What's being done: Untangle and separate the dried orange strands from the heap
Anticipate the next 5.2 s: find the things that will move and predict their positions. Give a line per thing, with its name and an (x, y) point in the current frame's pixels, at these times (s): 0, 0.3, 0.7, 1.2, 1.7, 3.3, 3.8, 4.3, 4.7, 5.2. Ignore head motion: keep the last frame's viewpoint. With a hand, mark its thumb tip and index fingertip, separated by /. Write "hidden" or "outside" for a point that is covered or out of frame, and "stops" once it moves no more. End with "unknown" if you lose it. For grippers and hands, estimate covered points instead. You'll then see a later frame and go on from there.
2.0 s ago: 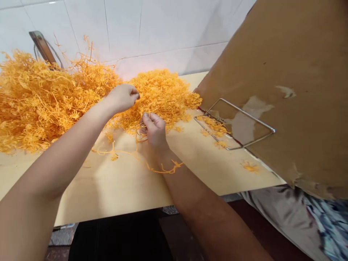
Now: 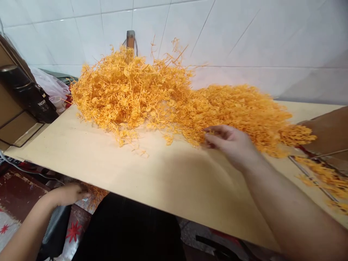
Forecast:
orange strand with flower heads: hidden hidden hidden hidden hidden hidden (156, 125) (145, 124) (168, 127) (219, 147)

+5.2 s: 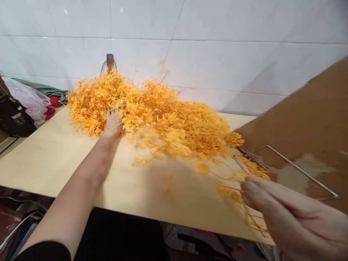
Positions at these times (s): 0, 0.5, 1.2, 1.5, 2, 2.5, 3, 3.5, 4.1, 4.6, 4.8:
orange strand with flower heads: (182, 155) (245, 182) (200, 175) (211, 168) (246, 168) (265, 167) (229, 170) (145, 168) (142, 171) (146, 172) (148, 173)

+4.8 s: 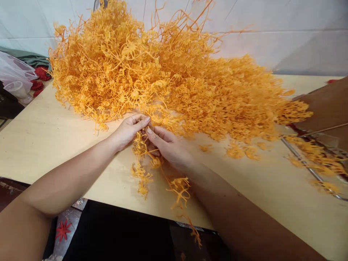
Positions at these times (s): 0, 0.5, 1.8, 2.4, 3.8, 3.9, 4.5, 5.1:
orange strand with flower heads: (152, 163) (157, 168) (152, 164) (157, 162) (160, 154) (160, 154) (159, 155) (153, 169)
left hand: (153, 119)/(148, 126) (152, 123)/(150, 128) (149, 121)/(145, 127) (150, 120)/(148, 125) (142, 120)/(144, 126) (150, 119)/(146, 130) (150, 122)/(148, 123) (130, 113)/(128, 115)
right hand: (145, 129)/(149, 139) (142, 137)/(151, 146) (144, 137)/(149, 138) (145, 138)/(149, 136) (153, 138)/(159, 132) (152, 137)/(161, 131) (155, 129)/(161, 125) (141, 147)/(143, 145)

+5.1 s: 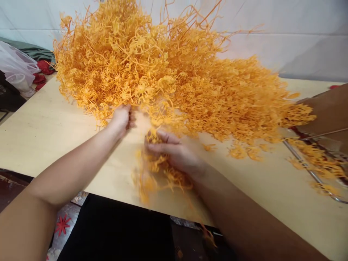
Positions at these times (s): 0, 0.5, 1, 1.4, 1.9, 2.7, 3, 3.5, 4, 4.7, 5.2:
orange strand with flower heads: (158, 165) (160, 156) (159, 159) (163, 154) (165, 156) (181, 155) (176, 154) (172, 156) (172, 158) (179, 159) (185, 156)
left hand: (134, 109)/(133, 111) (143, 122)/(146, 122) (164, 123)/(154, 125) (151, 113)/(149, 121) (132, 105)/(129, 110) (158, 129)/(157, 127) (156, 126)/(153, 131) (160, 126)/(154, 131) (167, 127)/(156, 133) (160, 128)/(166, 131) (164, 130)/(166, 132)
right hand: (146, 143)/(148, 141) (157, 122)/(153, 132) (149, 129)/(155, 134) (158, 120)/(161, 133) (166, 123)/(161, 140) (194, 105)/(175, 128) (178, 111)/(171, 132) (168, 129)/(182, 148) (167, 130)/(184, 148) (176, 116)/(184, 137) (183, 112)/(192, 134)

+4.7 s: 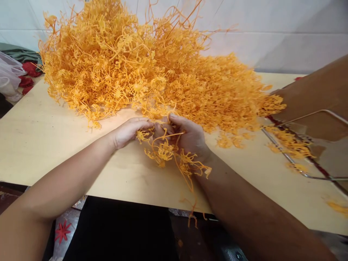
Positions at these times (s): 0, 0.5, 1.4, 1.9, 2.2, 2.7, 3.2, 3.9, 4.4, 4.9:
orange strand with flower heads: (173, 154) (178, 151) (191, 145) (168, 142) (156, 149) (152, 141) (151, 156) (168, 144) (161, 151) (158, 152)
left hand: (153, 126)/(160, 128) (157, 127)/(159, 129) (159, 133)/(159, 133) (152, 122)/(152, 122) (151, 124)/(154, 124) unknown
right hand: (167, 113)/(176, 133) (173, 109)/(183, 129) (210, 87)/(206, 117) (170, 112)/(172, 118) (151, 134)/(160, 128) (148, 128)/(150, 133) (149, 128)/(150, 131) (179, 108)/(165, 98) (172, 111)/(148, 111) (159, 119)/(142, 124)

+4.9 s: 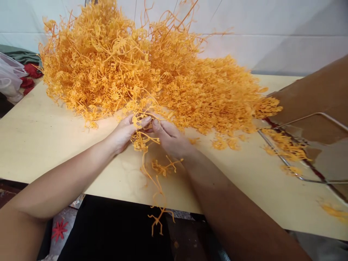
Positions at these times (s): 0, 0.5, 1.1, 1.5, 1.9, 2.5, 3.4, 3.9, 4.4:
orange strand with flower heads: (151, 152) (150, 152) (159, 152) (171, 149) (168, 149) (165, 165) (157, 161) (164, 168) (209, 156)
left hand: (152, 118)/(151, 117) (156, 119)/(159, 117) (161, 128)/(164, 124) (155, 133)/(149, 137) (146, 131)/(150, 128) (145, 115)/(140, 124) (148, 127)/(145, 127) (146, 141)/(141, 146) (134, 120)/(123, 128)
right hand: (150, 120)/(136, 125) (157, 113)/(147, 116) (171, 105)/(164, 113) (184, 92)/(187, 116) (165, 111)/(175, 116) (139, 148)/(143, 137) (146, 126)/(149, 133) (146, 130)/(145, 141) (198, 103)/(196, 124)

